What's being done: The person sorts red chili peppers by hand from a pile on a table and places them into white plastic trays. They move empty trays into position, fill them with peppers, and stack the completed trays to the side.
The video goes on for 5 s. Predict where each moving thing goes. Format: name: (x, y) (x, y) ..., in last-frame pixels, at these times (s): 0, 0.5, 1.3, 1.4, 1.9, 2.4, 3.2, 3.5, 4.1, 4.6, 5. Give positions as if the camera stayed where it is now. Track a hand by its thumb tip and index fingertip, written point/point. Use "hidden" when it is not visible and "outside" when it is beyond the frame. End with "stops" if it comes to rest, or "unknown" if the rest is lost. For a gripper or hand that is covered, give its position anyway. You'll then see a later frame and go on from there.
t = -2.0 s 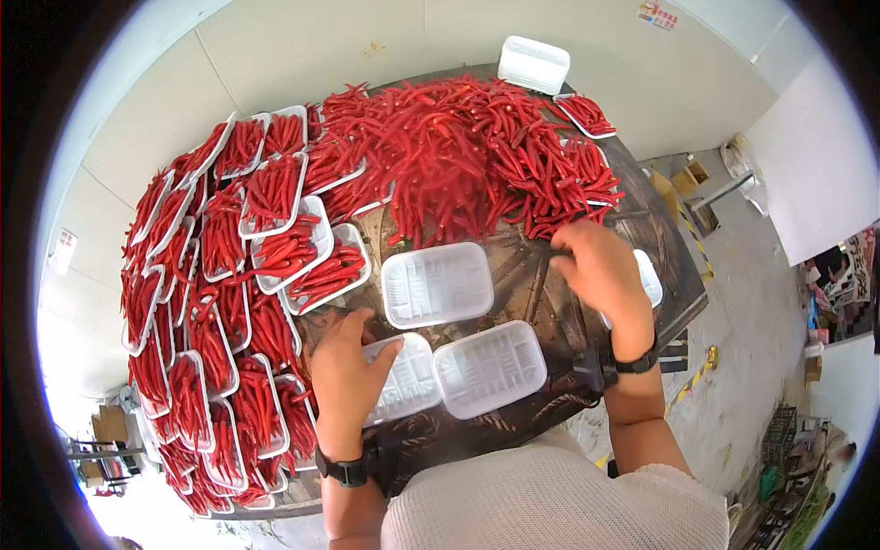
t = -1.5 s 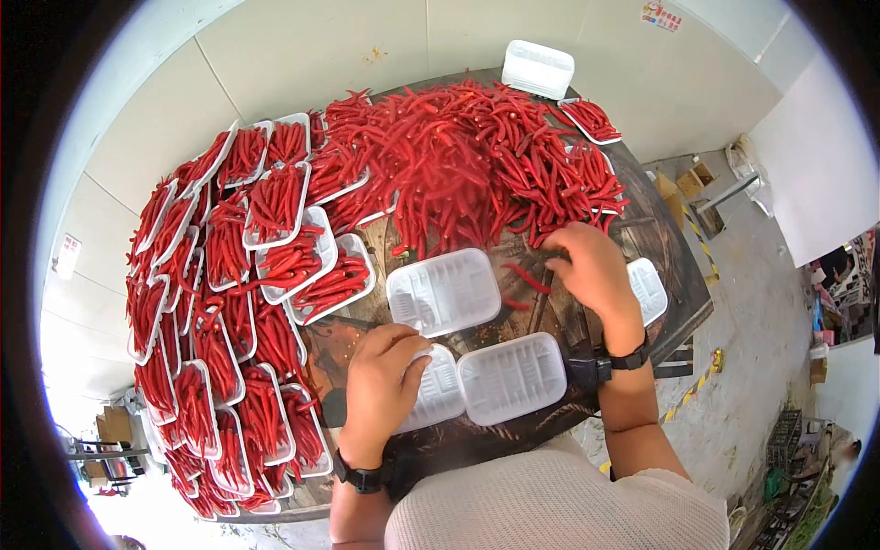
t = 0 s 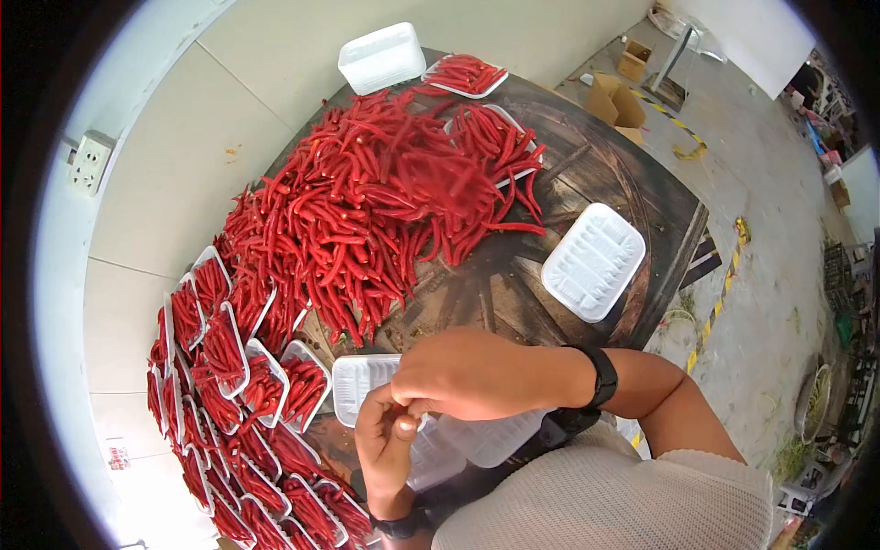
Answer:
white plastic tray: (382, 389) (383, 392) (399, 380) stops
translucent white plastic tray: (492, 423) (492, 423) (492, 423) (492, 423) (492, 423) (492, 423) (492, 423) (492, 423) (492, 423) (492, 423) (516, 390)
bunch of red chili peppers: (347, 418) (314, 421) (334, 422) (334, 422) (351, 411) (343, 412) (370, 407) (348, 408) (366, 412) (369, 409) (356, 412)
left hand: (409, 422)/(405, 388) (323, 418)/(330, 406) (347, 411)/(354, 406) (346, 412)/(354, 407) (357, 405)/(378, 396) (345, 408)/(358, 400) (372, 407)/(378, 387) (349, 410)/(351, 388) (380, 416)/(377, 396) (383, 414)/(378, 394) (370, 412)/(361, 395)
right hand: (416, 415)/(408, 400) (414, 396)/(413, 382) (495, 242)/(485, 221) (514, 232)/(503, 210) (397, 409)/(385, 406) (469, 258)/(455, 250) (403, 356)/(393, 339) (479, 314)/(469, 295) (471, 257)/(457, 241) (383, 386)/(368, 373) (449, 291)/(448, 281)

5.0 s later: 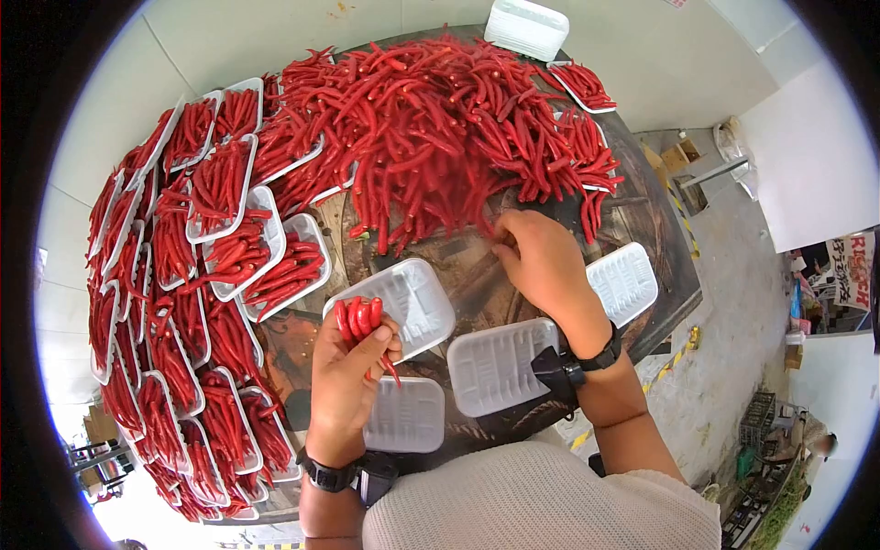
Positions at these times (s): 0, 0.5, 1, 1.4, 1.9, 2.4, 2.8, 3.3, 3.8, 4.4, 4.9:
translucent white plastic tray: (506, 367) (501, 364) (492, 387) stops
bunch of red chili peppers: (360, 320) (373, 331) (356, 327) (373, 332) (355, 331) (337, 322) (341, 325) (349, 326) (349, 323) (342, 324) (335, 324)
left hand: (380, 326)/(374, 304) (378, 327)/(371, 308) (383, 327)/(376, 309) (399, 336)/(386, 312) (383, 332)/(374, 309) (365, 322)/(345, 298) (369, 320)/(369, 303) (379, 315)/(372, 299) (381, 325)/(371, 304) (381, 326)/(360, 302) (360, 322)/(345, 299)
right hand: (502, 246)/(507, 237) (435, 338)/(422, 325) (480, 266)/(470, 248) (461, 253)/(454, 223) (496, 241)/(489, 223) (467, 243)/(468, 224) (490, 255)/(488, 244) (439, 292)/(445, 277) (464, 260)/(478, 250) (489, 208)/(495, 196) (497, 233)/(497, 221)

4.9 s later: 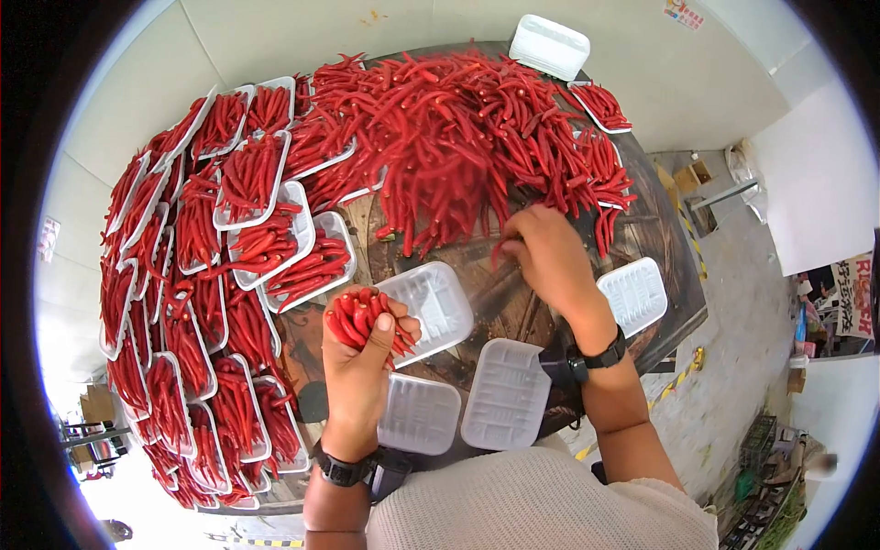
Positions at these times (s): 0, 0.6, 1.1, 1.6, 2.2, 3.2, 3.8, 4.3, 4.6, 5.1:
bunch of red chili peppers: (360, 318) (378, 320) (375, 324) (394, 323) (375, 316) (369, 316) (357, 316) (388, 319) (384, 317) (360, 314)
left hand: (386, 317)/(371, 294) (413, 325)/(387, 290) (413, 327)/(378, 289) (433, 337)/(399, 298) (397, 314)/(372, 286) (402, 320)/(369, 285) (393, 316)/(350, 284) (410, 327)/(380, 289) (419, 334)/(381, 290) (397, 323)/(368, 290)
right hand: (516, 243)/(518, 232) (497, 241)/(500, 227) (467, 319)/(456, 307) (501, 226)/(507, 210) (430, 317)/(436, 296) (433, 299)/(427, 286) (486, 255)/(489, 245) (445, 315)/(436, 304) (487, 231)/(497, 212) (497, 254)/(499, 240)

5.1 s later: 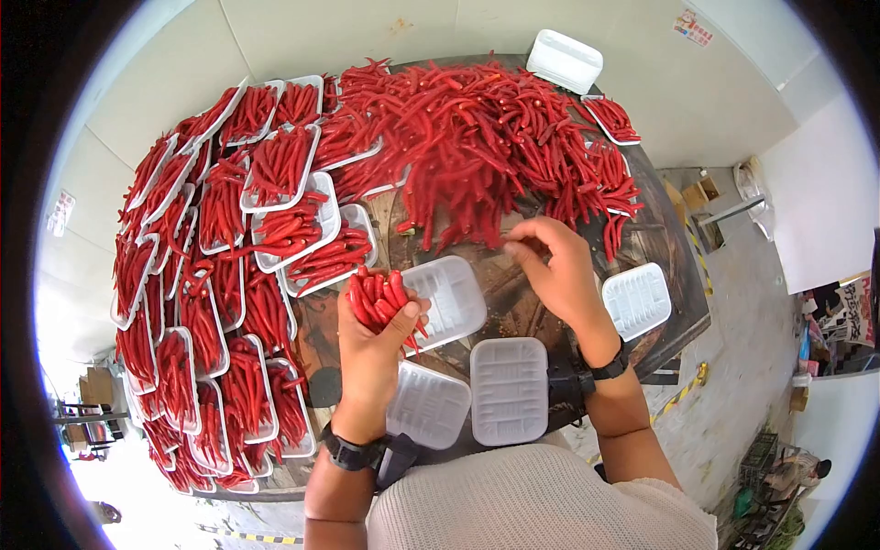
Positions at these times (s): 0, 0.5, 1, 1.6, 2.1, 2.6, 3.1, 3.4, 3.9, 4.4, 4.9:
bunch of red chili peppers: (380, 300) (413, 312) (387, 302) (362, 294) (423, 306) (412, 302) (426, 307) stops
red chili pepper: hidden hidden (419, 370) (438, 404) (433, 411) (432, 326) hidden hidden hidden hidden hidden
red chili pepper: hidden hidden hidden hidden hidden hidden hidden hidden (483, 240) (480, 267) hidden
left hand: (416, 308)/(389, 277) (445, 332)/(415, 282) (424, 303)/(394, 278) (399, 296)/(359, 266) (415, 326)/(421, 268) (390, 310)/(371, 276) (389, 294)/(373, 277) (400, 299)/(401, 280) (417, 328)/(410, 284) (385, 292)/(381, 279) (429, 342)/(416, 305)
right hand: (512, 250)/(514, 236) (475, 279)/(478, 258) (481, 273)/(480, 256) (445, 412)/(441, 382) (443, 406)/(442, 398) (458, 326)/(439, 308) (482, 272)/(469, 253) (477, 271)/(470, 262) (493, 253)/(489, 240) (471, 276)/(468, 260) (488, 269)/(492, 239)

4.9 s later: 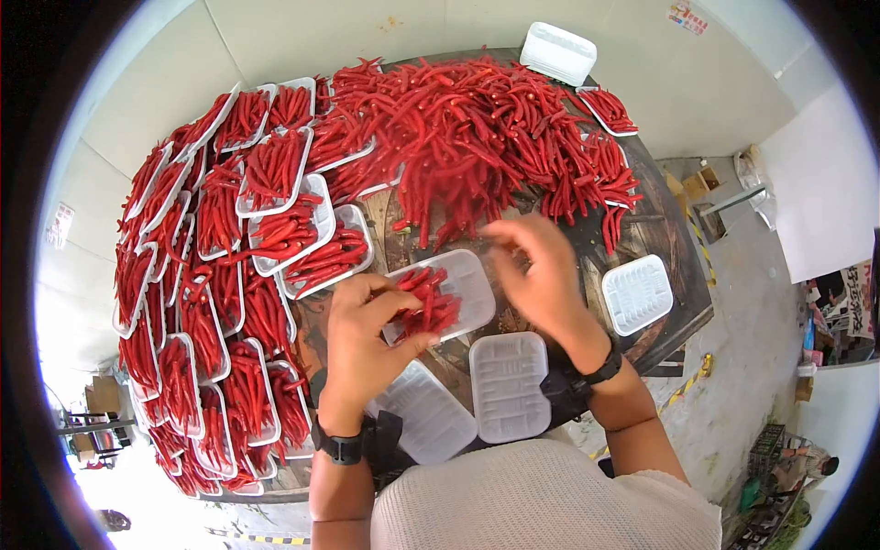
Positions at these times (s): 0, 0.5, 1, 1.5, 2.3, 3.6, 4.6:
left hand: (426, 341)/(412, 304) (415, 331)/(418, 310) (405, 305)/(395, 295) (392, 295)/(381, 287) (404, 310)/(401, 302) (378, 282)/(375, 281) (374, 277)/(375, 280)
right hand: (484, 266)/(487, 235) (521, 242)/(527, 233) (475, 262)/(474, 245) (512, 250)/(513, 224) (548, 227)/(556, 210) (501, 289)/(500, 277) (454, 291)/(454, 271)

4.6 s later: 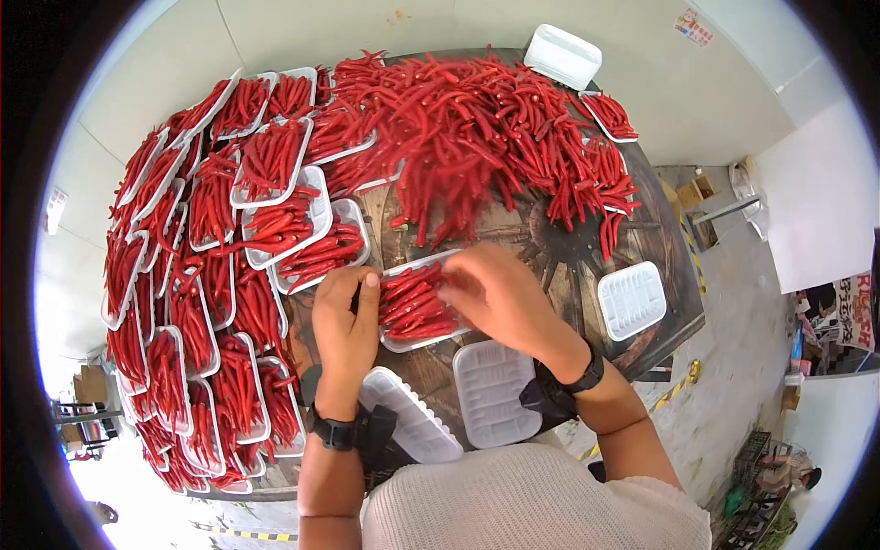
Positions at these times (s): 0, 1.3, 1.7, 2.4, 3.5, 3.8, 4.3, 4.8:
bunch of red chili peppers: (418, 302) (418, 302) (418, 302) (418, 302) (418, 302) (418, 302) (417, 299) (448, 291)
right hand: (452, 291)/(453, 271) (505, 270)/(508, 248) (469, 289)/(471, 277) (471, 276)/(479, 266) (473, 233)/(464, 215) (480, 243)/(461, 215) (478, 292)/(478, 280) (490, 267)/(494, 259)

